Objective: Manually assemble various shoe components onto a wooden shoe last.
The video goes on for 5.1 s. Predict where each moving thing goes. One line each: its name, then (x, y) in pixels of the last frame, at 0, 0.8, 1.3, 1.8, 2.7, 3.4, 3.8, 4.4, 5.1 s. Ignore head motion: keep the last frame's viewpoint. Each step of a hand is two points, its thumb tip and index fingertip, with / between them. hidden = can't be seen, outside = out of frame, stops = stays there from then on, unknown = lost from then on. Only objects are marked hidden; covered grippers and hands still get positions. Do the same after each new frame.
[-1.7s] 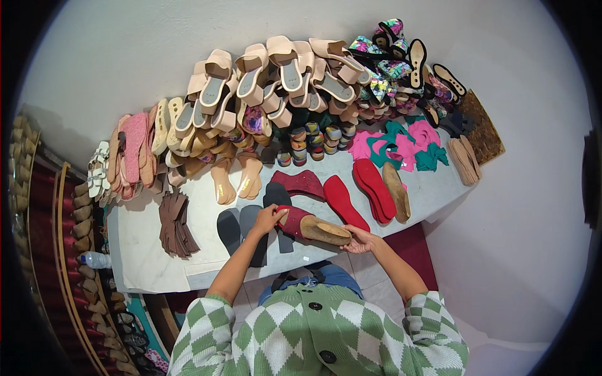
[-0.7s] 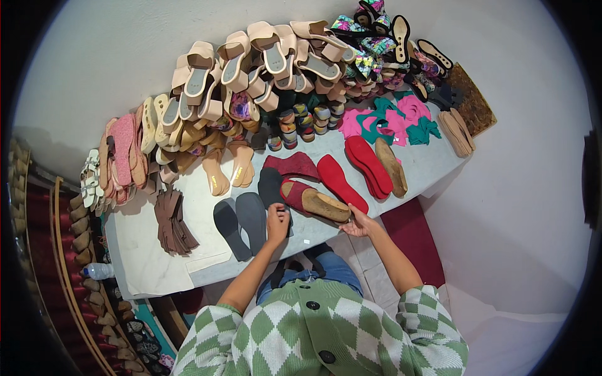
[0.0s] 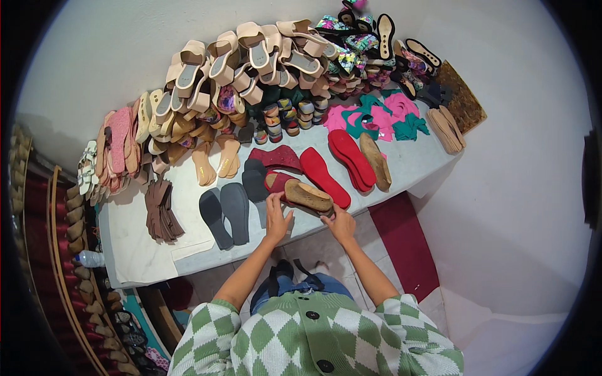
wooden shoe last: (306, 196) (309, 197) (306, 195) (299, 193) (303, 194) (345, 175) (322, 170) stops
left hand: (290, 211)/(282, 194) (308, 206)/(313, 185) (281, 205)/(278, 176) (269, 196)/(273, 173) (271, 194)/(270, 175) (269, 191)/(273, 176) (266, 189)/(268, 182) (276, 199)/(270, 202) (275, 194)/(263, 184)
right hand: (323, 219)/(333, 206) (323, 216)/(332, 208) (326, 203)/(328, 183) (306, 205)/(306, 184) (312, 210)/(311, 187) (350, 194)/(359, 176) (328, 186)/(335, 167) (339, 204)/(340, 195) (323, 206)/(324, 212)

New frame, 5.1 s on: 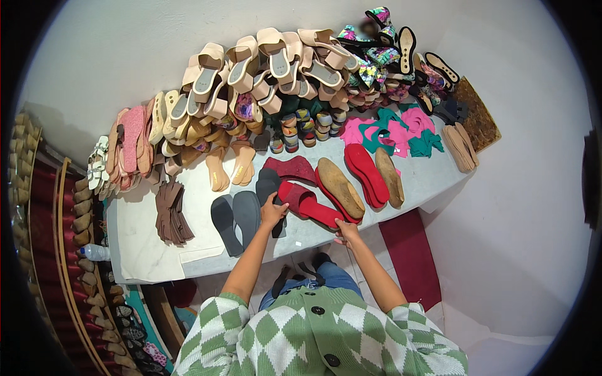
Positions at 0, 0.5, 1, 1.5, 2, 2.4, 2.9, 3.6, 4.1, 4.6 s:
red heeled slide sandal: (309, 206) (310, 204) (309, 207) (312, 208) (280, 226) (225, 270) (180, 324) (121, 337) (103, 340) (100, 356)
left hand: (288, 205)/(277, 194) (284, 193)/(279, 186) (284, 190)/(277, 189) (285, 187)/(282, 189) (243, 225)/(246, 226) (203, 292)/(209, 289) (173, 346)/(175, 343) (118, 349)/(121, 350) (98, 343)/(100, 345) (90, 350)/(90, 350)
right hand: (334, 219)/(335, 225) (334, 215)/(336, 220) (336, 220)/(335, 225) (337, 223)/(338, 228) (316, 222)/(320, 227) (245, 244)/(252, 242) (186, 299)/(191, 296) (125, 322)/(130, 320) (103, 337)/(106, 333) (106, 364)/(108, 358)

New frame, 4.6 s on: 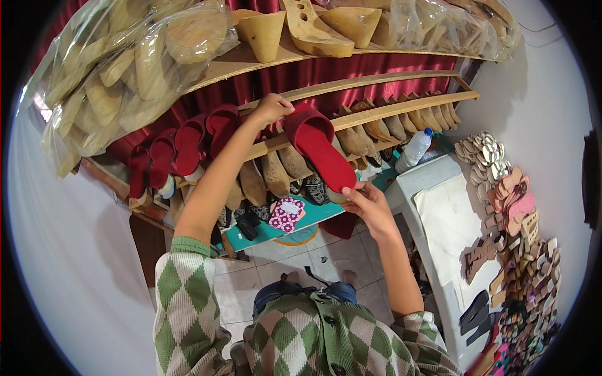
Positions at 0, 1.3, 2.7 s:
red heeled slide sandal: (320, 150) (262, 123) (262, 126)
left hand: (293, 110)/(291, 110) (254, 94)/(257, 96) (261, 101)/(256, 91)
right hand: (346, 189)/(348, 188) (265, 143)/(270, 148) (263, 161)/(280, 135)

